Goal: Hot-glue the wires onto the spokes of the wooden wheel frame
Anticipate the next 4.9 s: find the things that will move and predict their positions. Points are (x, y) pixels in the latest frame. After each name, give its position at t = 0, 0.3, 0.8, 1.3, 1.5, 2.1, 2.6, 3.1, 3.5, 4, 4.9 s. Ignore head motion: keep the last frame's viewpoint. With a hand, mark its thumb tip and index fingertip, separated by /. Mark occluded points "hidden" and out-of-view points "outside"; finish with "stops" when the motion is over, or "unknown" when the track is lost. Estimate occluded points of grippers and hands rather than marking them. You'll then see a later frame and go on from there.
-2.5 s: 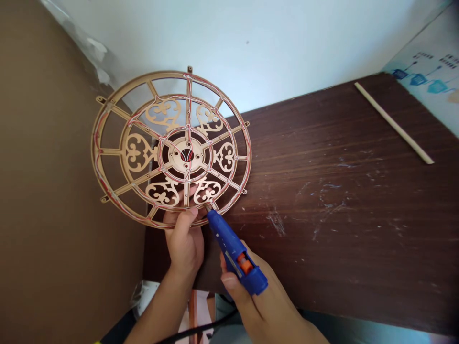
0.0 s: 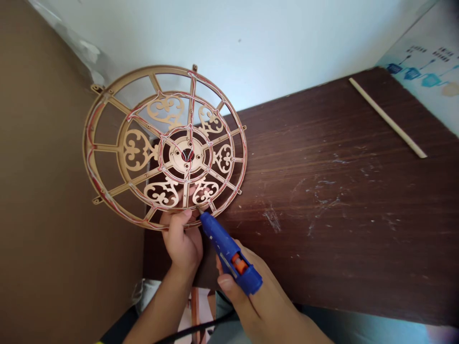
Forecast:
left hand: (188, 207)/(188, 196) (187, 206)/(187, 196) (184, 205)/(187, 197) (185, 206)/(187, 193) (184, 206)/(185, 191) (192, 203)/(186, 189) (190, 207)/(194, 211) (190, 208)/(194, 201) (190, 208)/(193, 202) (195, 205)/(187, 193) (195, 210)/(194, 204)
right hand: (219, 277)/(212, 250) (223, 276)/(215, 247) (223, 274)/(218, 247) (227, 269)/(216, 245) (230, 270)/(222, 241) (224, 277)/(213, 256) (221, 286)/(211, 250) (219, 273)/(209, 261) (222, 275)/(209, 257) (228, 277)/(213, 245) (224, 276)/(208, 249)

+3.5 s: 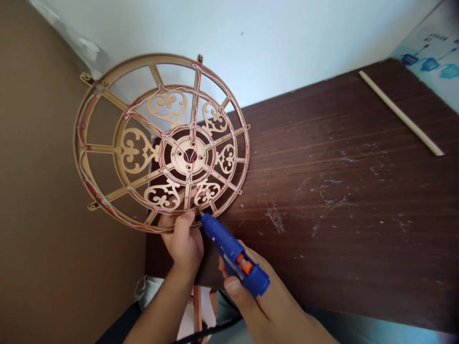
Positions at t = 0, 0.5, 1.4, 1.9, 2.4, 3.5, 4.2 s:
left hand: (191, 207)/(195, 201) (196, 205)/(189, 192) (196, 209)/(195, 203) (188, 211)/(191, 203) (185, 212)/(193, 213) (186, 211)/(192, 212) (185, 210)/(190, 205)
right hand: (223, 274)/(210, 256) (229, 277)/(214, 244) (225, 276)/(210, 248) (229, 275)/(215, 243) (234, 275)/(218, 244) (231, 275)/(213, 245) (229, 276)/(215, 244)

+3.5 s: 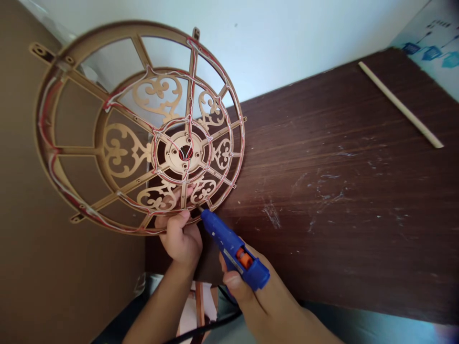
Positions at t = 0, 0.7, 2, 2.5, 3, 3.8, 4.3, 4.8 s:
round wooden wheel frame with wires: (185, 152) (185, 152) (213, 163) (232, 165) (204, 159) (194, 152) (199, 153) (199, 154)
blue hot glue gun: (235, 250) (235, 249) (287, 274) (279, 273) (272, 272) (243, 252) (239, 253) (238, 254)
left hand: (182, 208)/(189, 209) (182, 208)/(187, 202) (189, 201)/(206, 206) (211, 212)/(216, 203) (209, 209)/(202, 204) (205, 202)/(199, 201) (204, 204)/(200, 201) (201, 204)/(198, 202)
right hand: (226, 271)/(211, 241) (225, 271)/(213, 241) (247, 284)/(240, 249) unknown

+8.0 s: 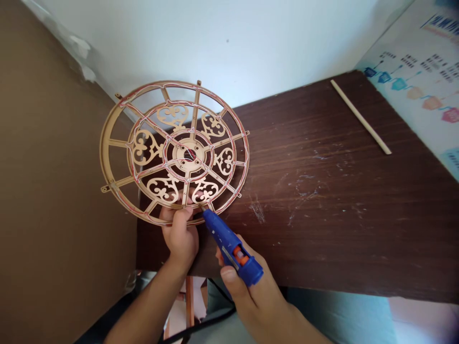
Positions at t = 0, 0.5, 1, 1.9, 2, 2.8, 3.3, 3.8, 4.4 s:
right hand: (220, 260)/(215, 261) (224, 264)/(213, 249) (224, 264)/(215, 245) (220, 260)/(218, 263) (220, 261)/(217, 264) (225, 256)/(218, 257) (223, 264)/(218, 266) stops

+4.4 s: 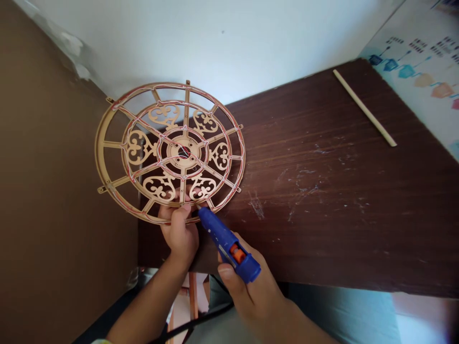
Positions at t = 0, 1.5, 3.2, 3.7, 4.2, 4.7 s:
round wooden wheel frame with wires: (184, 152) (177, 153) (189, 176) (186, 168) stops
blue hot glue gun: (229, 245) (230, 242) (252, 279) (244, 279) (237, 278) (231, 278)
left hand: (188, 202)/(187, 198) (182, 205)/(183, 202) (195, 217)/(183, 211) (192, 219)/(175, 213) (189, 220)/(170, 218) (189, 219)/(170, 218)
right hand: (220, 262)/(215, 259) (220, 253)/(215, 256) (236, 308)/(225, 258) unknown

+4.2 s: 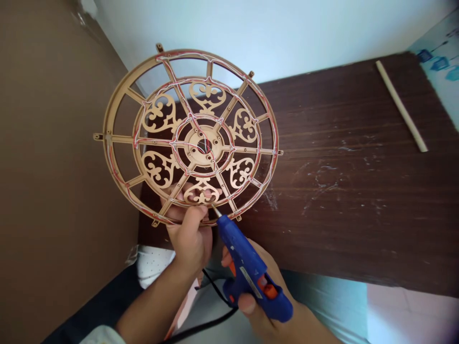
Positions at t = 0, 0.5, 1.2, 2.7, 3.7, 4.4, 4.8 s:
blue hot glue gun: (254, 265) (245, 264) (244, 262) stops
left hand: (205, 203)/(184, 200) (205, 203)/(184, 200) (209, 200)/(183, 188) (208, 195)/(188, 185) (206, 193)/(188, 186) (204, 194)/(190, 192) (201, 197)/(179, 199)

